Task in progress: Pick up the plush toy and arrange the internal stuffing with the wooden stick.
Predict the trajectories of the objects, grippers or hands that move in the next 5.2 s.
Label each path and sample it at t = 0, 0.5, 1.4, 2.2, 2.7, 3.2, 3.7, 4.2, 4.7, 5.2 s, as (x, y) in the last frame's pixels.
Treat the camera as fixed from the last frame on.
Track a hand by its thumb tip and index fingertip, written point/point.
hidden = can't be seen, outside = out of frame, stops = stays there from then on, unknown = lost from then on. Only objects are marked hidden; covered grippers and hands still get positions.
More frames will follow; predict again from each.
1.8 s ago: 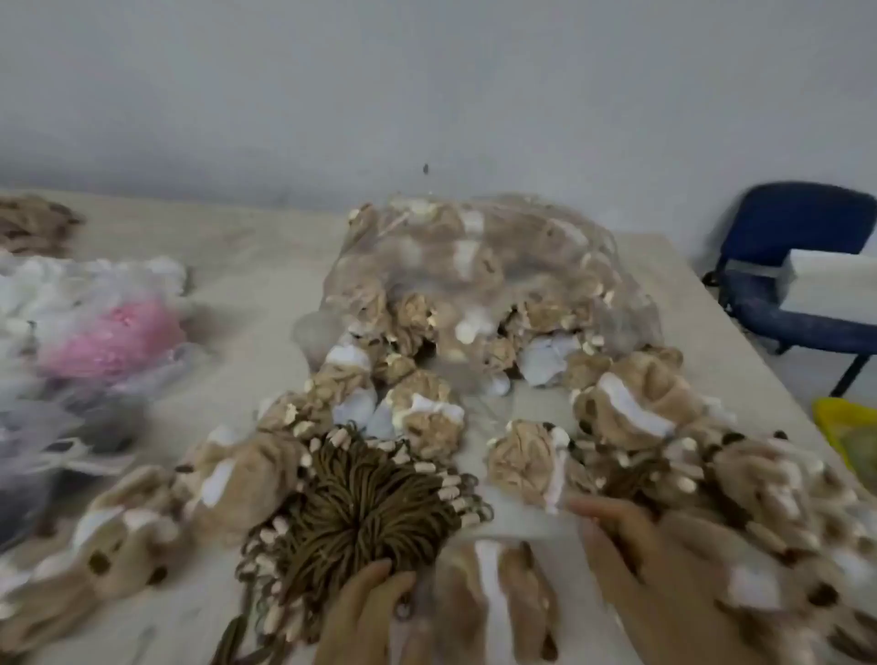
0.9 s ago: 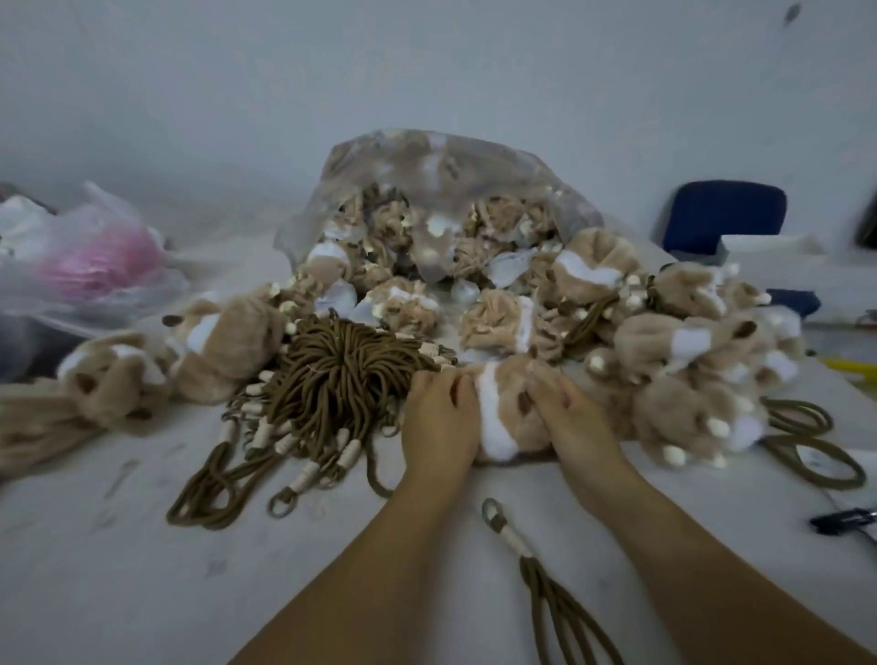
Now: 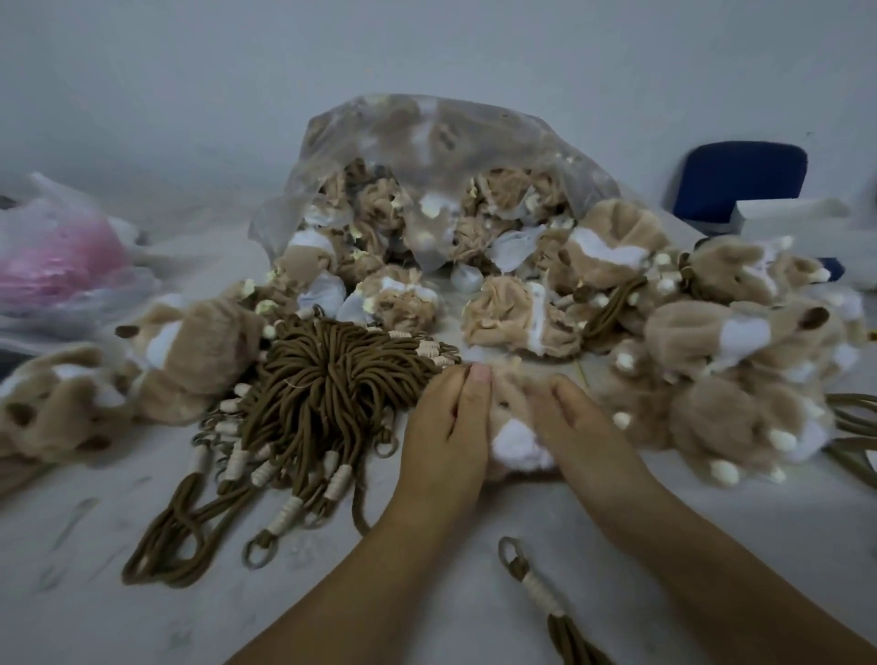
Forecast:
tan and white plush toy: (513, 422) (514, 430) (484, 400) (512, 359) (532, 383) (521, 400) (527, 396) (519, 389) (491, 399) (530, 397)
left hand: (481, 368)/(502, 394) (460, 356)/(492, 385) (433, 339)/(487, 364) (480, 345)/(477, 353) (538, 402)/(518, 365) (515, 398)/(491, 399) (535, 407)/(506, 397) (515, 385)/(489, 380) (476, 381)/(461, 391) (536, 394)/(517, 389)
right hand: (523, 391)/(523, 409) (522, 376)/(542, 409) (526, 377)/(486, 382) (540, 378)/(530, 355) (544, 379)/(520, 375) (523, 398)/(522, 400) (541, 392)/(552, 415) (527, 380)/(543, 410) (493, 414)/(526, 435) (534, 378)/(554, 404)

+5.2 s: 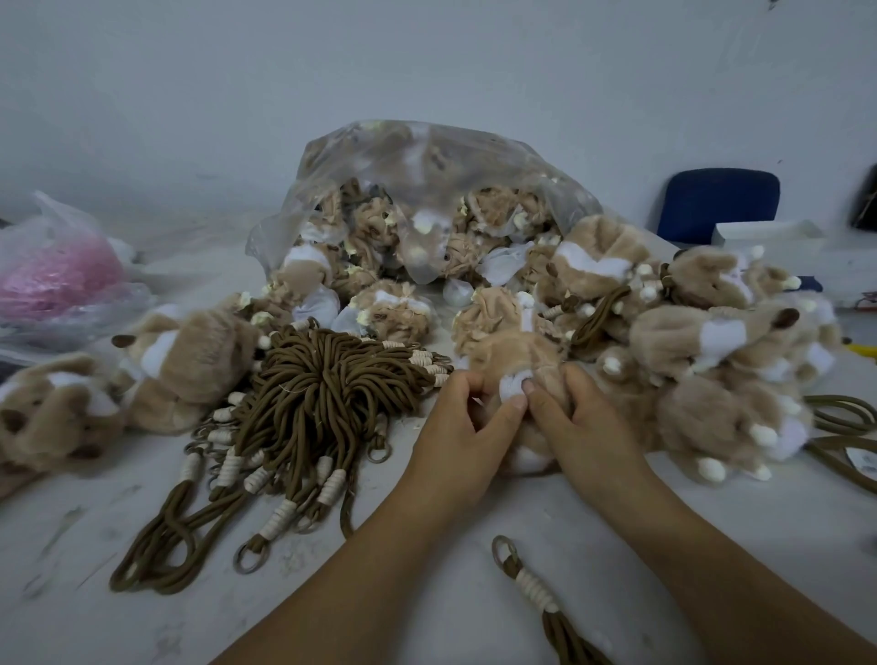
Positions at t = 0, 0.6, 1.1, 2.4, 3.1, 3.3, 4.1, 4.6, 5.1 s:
tan and white plush toy: (521, 398) (472, 404) (524, 378) (463, 359) (434, 359) (418, 346) (462, 360) (437, 376) (469, 394)
thin wooden stick: (575, 395) (575, 395) hidden (564, 422) (513, 336) (472, 375) (499, 361) (490, 378) (505, 384)
left hand: (526, 393)/(508, 391) (444, 392)/(437, 401) (495, 381)/(479, 372) (451, 383)/(437, 351) (442, 360)/(415, 370) (423, 357)/(399, 364) (427, 345)/(439, 344) (449, 336)/(414, 333) (442, 344)/(473, 337)
right hand: (524, 380)/(544, 404) (475, 416)/(512, 444) (543, 362)/(527, 353) (544, 408)/(561, 399) (532, 373)/(543, 404) (514, 393)/(539, 431) (533, 385)/(543, 419) (519, 395)/(567, 430) (526, 397)/(561, 437)

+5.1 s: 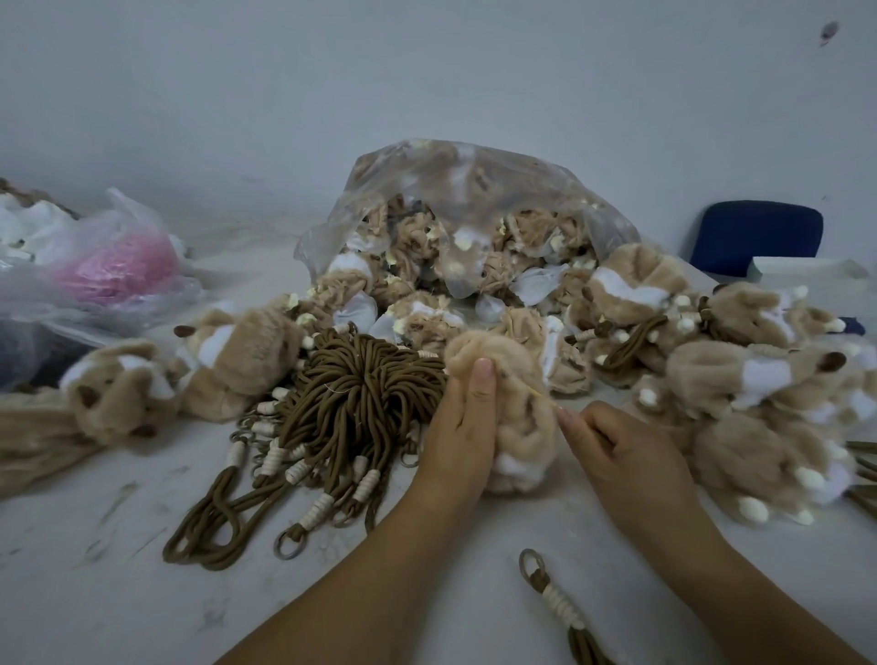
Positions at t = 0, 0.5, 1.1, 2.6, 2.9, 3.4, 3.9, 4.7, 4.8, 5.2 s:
tan and white plush toy: (507, 409) (493, 411) (474, 405) (489, 398) (500, 387) (475, 420) (501, 432) (497, 419) (497, 427) (482, 424)
thin wooden stick: (545, 402) (532, 399) (526, 397) (531, 389) (540, 385) (522, 421) (535, 413) (542, 399) (542, 399) (528, 413)
left hand: (485, 359)/(513, 354) (487, 379)/(480, 355) (438, 355)/(442, 372) (450, 352)/(465, 347) (477, 359)/(489, 342) (411, 348)/(450, 358) (443, 355)/(508, 387) (494, 362)/(501, 376) (471, 360)/(500, 400) (423, 355)/(473, 386)
right hand: (563, 417)/(593, 458) (560, 417)/(583, 455) (556, 417)/(587, 461) (559, 414)/(592, 457) (567, 409)/(591, 457) (555, 436)/(618, 459) (552, 430)/(606, 465) (558, 413)/(616, 462) (558, 416)/(616, 463) (554, 428)/(613, 463)

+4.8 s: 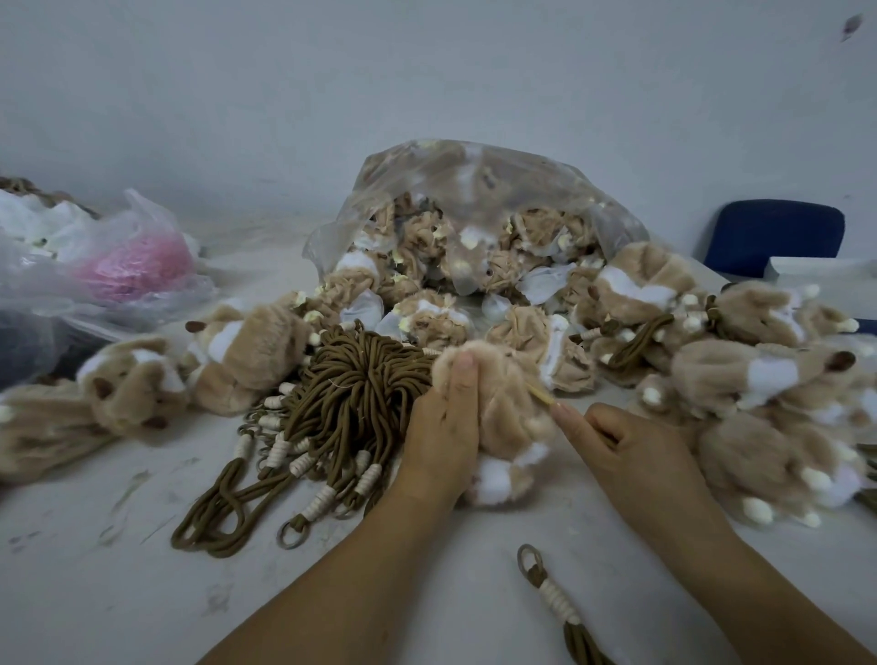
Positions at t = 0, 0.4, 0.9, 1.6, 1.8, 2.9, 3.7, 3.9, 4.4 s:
tan and white plush toy: (496, 422) (483, 419) (504, 413) (487, 440) (499, 438) (482, 408) (455, 397) (508, 461) (539, 445)
thin wooden stick: (543, 395) (528, 409) (545, 400) (533, 424) (544, 416) (536, 399) (567, 378) (517, 400) (589, 340)
left hand: (470, 355)/(501, 396) (423, 350)/(474, 382) (496, 366)/(500, 364) (480, 335)/(491, 411) (537, 358)/(523, 378) (462, 344)/(497, 380) (420, 324)/(458, 368) (502, 377)/(526, 434) (549, 421)/(526, 430)
right hand: (558, 412)/(617, 460) (553, 424)/(613, 460) (558, 412)/(617, 460) (558, 435)/(630, 456) (561, 422)/(609, 463) (558, 413)/(604, 446) (569, 401)/(608, 439) (527, 433)/(535, 424) (570, 390)/(582, 415)

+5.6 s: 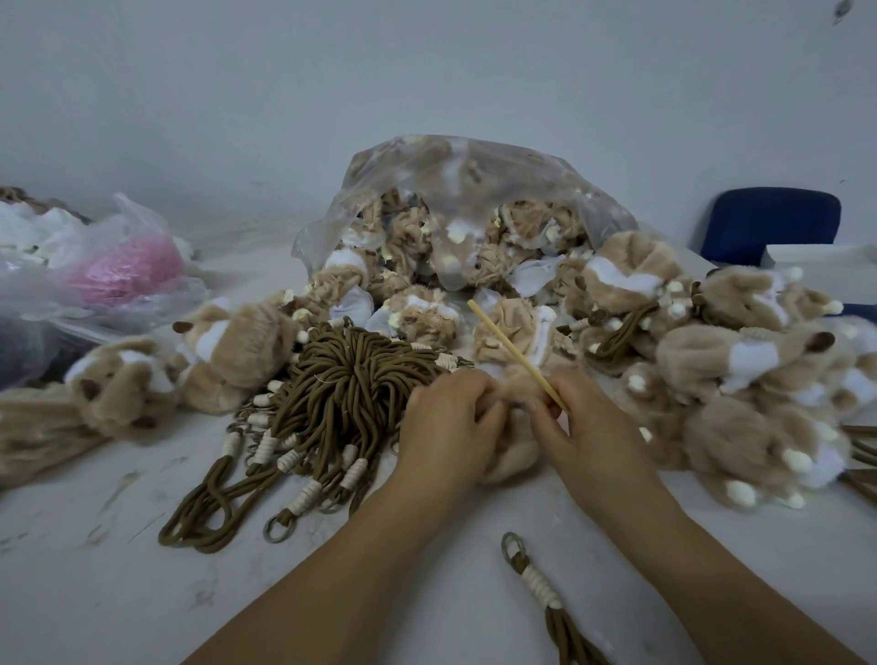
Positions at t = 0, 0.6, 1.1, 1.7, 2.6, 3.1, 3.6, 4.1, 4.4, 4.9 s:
tan and white plush toy: (510, 425) (457, 387) (494, 392) (464, 403) (473, 396) (477, 418) (474, 419) (465, 417) (478, 426) (461, 414)
thin wooden stick: (518, 357) (487, 395) (519, 391) (496, 402) (501, 395) (495, 396) (498, 397) (508, 391) (502, 394) (484, 398)
left hand: (494, 394)/(494, 400) (436, 359)/(429, 355) (488, 382)/(479, 386) (436, 380)/(449, 357) (453, 335)/(474, 331) (466, 336)/(487, 374) (461, 340)/(472, 390) (439, 333)/(468, 359) (458, 353)/(489, 389) (434, 330)/(438, 375)
right hand: (526, 399)/(536, 409) (515, 419)/(555, 450) (530, 401)/(546, 439) (516, 419)/(546, 458) (516, 413)/(546, 451) (517, 420)/(543, 452) (523, 409)/(542, 442) (534, 403)/(545, 433) (517, 399)/(533, 428) (509, 422)/(533, 452)

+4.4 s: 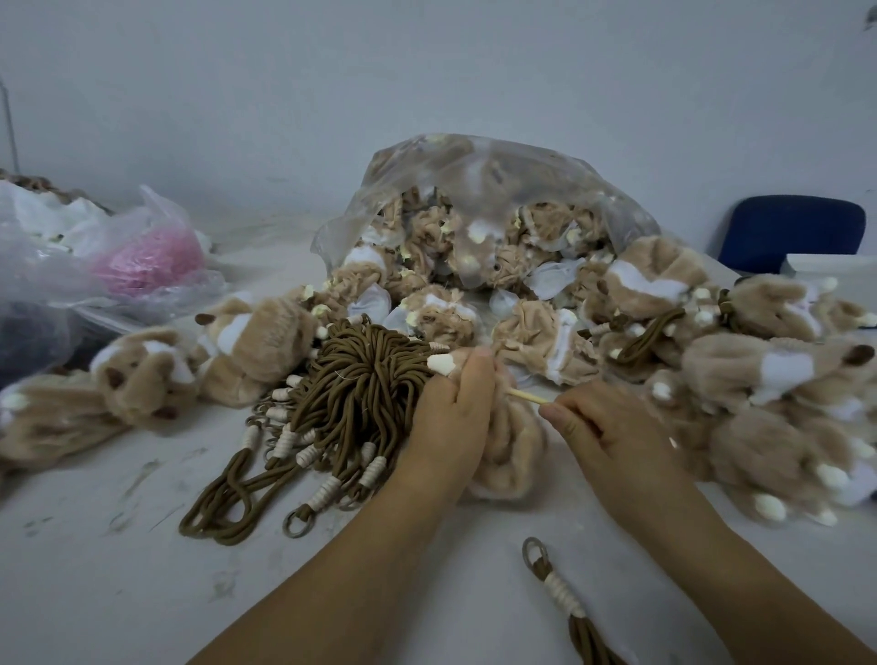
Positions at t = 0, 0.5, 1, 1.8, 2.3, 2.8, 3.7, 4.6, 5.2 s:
tan and white plush toy: (502, 428) (485, 414) (492, 411) (481, 419) (502, 423) (489, 426) (520, 402) (486, 391) (502, 357)
thin wooden stick: (526, 396) (508, 399) (508, 397) (511, 409) (522, 397) (523, 402) (555, 382) (529, 408) (545, 367)
left hand: (483, 353)/(513, 390) (460, 329)/(462, 374) (461, 333)/(467, 357) (425, 339)/(480, 360) (475, 339)/(520, 353) (455, 339)/(491, 390) (521, 363)/(505, 374) (427, 318)/(421, 327) (467, 356)/(471, 362)
right hand: (542, 401)/(556, 431) (535, 424)/(556, 456) (534, 419)/(557, 457) (531, 426)/(560, 462) (545, 417)/(564, 456) (551, 416)/(593, 454) (576, 391)/(577, 438) (535, 422)/(586, 461) (564, 396)/(601, 444)

